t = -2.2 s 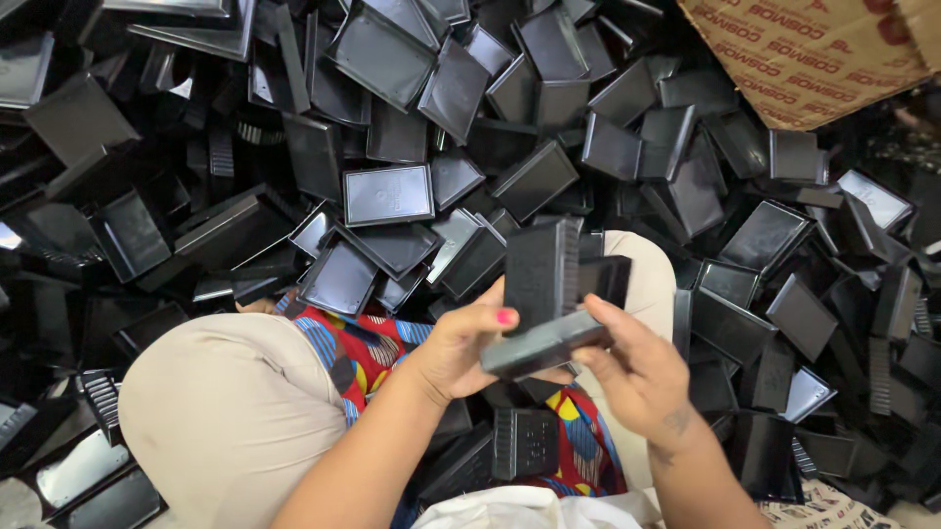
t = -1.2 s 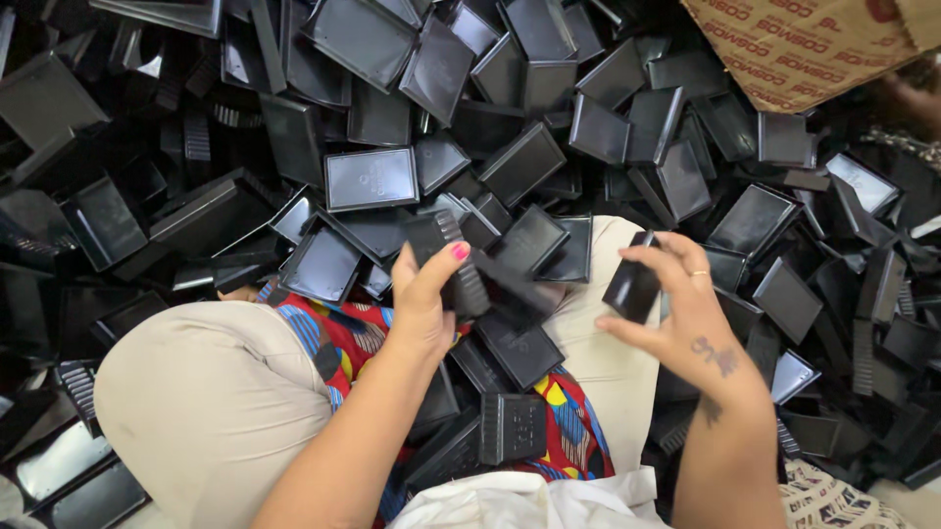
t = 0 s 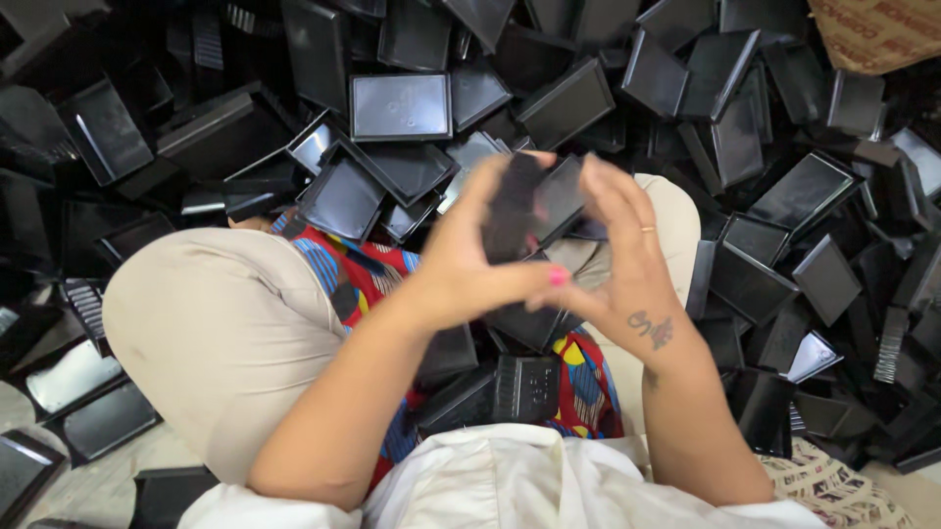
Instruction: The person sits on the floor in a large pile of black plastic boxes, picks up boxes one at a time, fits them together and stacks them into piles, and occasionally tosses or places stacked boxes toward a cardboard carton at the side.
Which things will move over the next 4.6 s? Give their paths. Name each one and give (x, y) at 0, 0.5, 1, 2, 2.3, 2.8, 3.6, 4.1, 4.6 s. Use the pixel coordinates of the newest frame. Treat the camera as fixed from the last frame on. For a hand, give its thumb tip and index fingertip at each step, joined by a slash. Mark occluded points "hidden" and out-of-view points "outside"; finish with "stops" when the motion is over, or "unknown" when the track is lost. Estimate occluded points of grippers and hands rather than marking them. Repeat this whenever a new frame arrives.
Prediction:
black ribbed plastic box: (510, 209) (507, 220) (474, 198) (455, 199) (506, 212) (511, 228) (646, 398) stops
black ribbed plastic box: (559, 200) (562, 231) (556, 227) (543, 239) (568, 206) (549, 228) (576, 368) stops
black plastic box lid: (626, 190) (626, 190) (626, 190) (626, 190) (626, 190) (626, 190) (600, 189) (532, 239) (510, 228)
left hand: (551, 276)/(535, 169) (535, 252)/(523, 181) (479, 171)/(457, 135) (493, 193)/(451, 131) (551, 251)/(527, 166) (570, 299)/(543, 180) (489, 182)/(490, 164) (513, 222)/(506, 181) (476, 177)/(508, 182)
right hand: (540, 291)/(577, 189) (588, 244)/(594, 237) (568, 267)/(557, 182) (539, 281)/(563, 200) (563, 274)/(569, 190) (559, 301)/(568, 205) (605, 198)/(625, 173) (550, 191)/(555, 167) (611, 192)/(620, 153)

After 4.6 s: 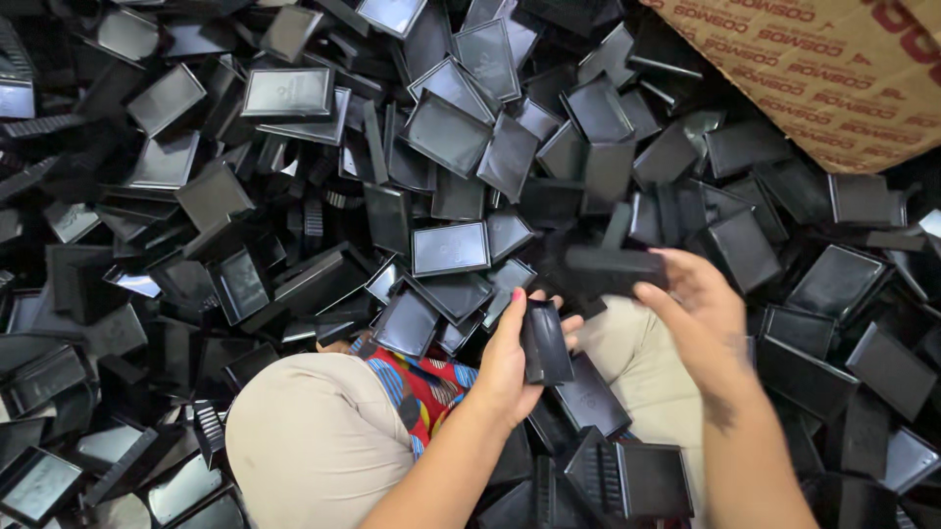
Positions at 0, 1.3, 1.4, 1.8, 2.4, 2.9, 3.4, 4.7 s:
black ribbed plastic box: (615, 272) (597, 523) (597, 523) (597, 523) (597, 523) (597, 523) (597, 523) hidden
black plastic box lid: hidden (741, 258) (741, 258) (594, 336) (554, 317) (525, 309) (547, 323) (590, 357)
black ribbed plastic box: hidden hidden hidden hidden hidden hidden (594, 353) (627, 342)
left hand: (517, 294)/(547, 295) (517, 328)/(562, 281) (520, 317)/(554, 283) (602, 387)/(585, 307) (593, 343)/(543, 287) (558, 317)/(529, 279) (551, 375)/(557, 278) (606, 408)/(599, 338)
right hand: (641, 297)/(643, 263) (672, 453)/(637, 348) (696, 344)/(723, 269) (617, 378)/(637, 305) (770, 278)/(802, 282) (707, 339)/(727, 293) (601, 397)/(616, 315) (637, 387)/(631, 310)

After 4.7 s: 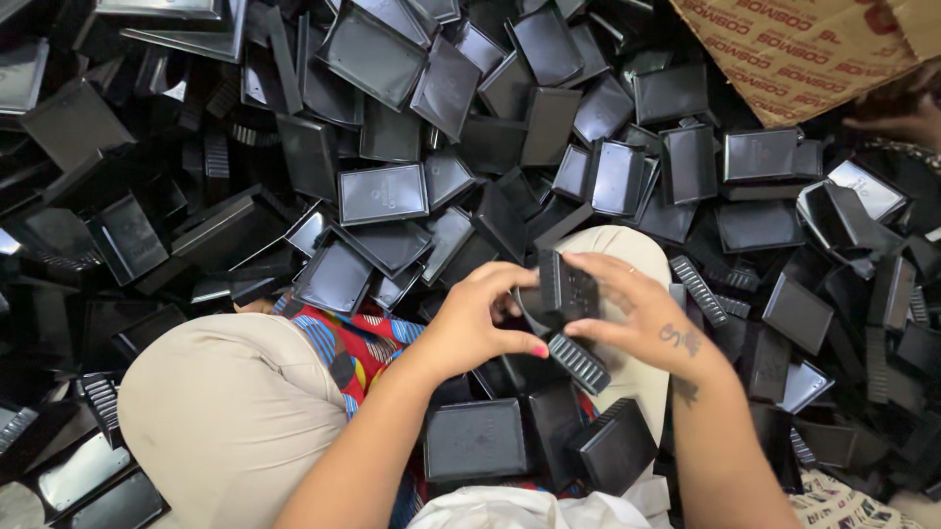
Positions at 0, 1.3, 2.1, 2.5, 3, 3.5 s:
black ribbed plastic box: (566, 289) (532, 285) (496, 319) (499, 355) (490, 325) (513, 325)
black plastic box lid: hidden hidden (716, 266) (541, 335) (519, 301) (533, 309)
black plastic box lid: hidden (678, 322) (678, 322) (678, 322) (673, 322) (606, 309)
left hand: (544, 355)/(539, 287) (534, 341)/(526, 238) (516, 311)/(518, 256) (531, 330)/(532, 271) (477, 263)/(500, 250) (524, 297)/(519, 256)
right hand: (575, 333)/(571, 258) (551, 341)/(558, 282) (729, 257)/(747, 250) (566, 296)/(569, 287) (664, 317)/(679, 293) (611, 338)/(631, 271)

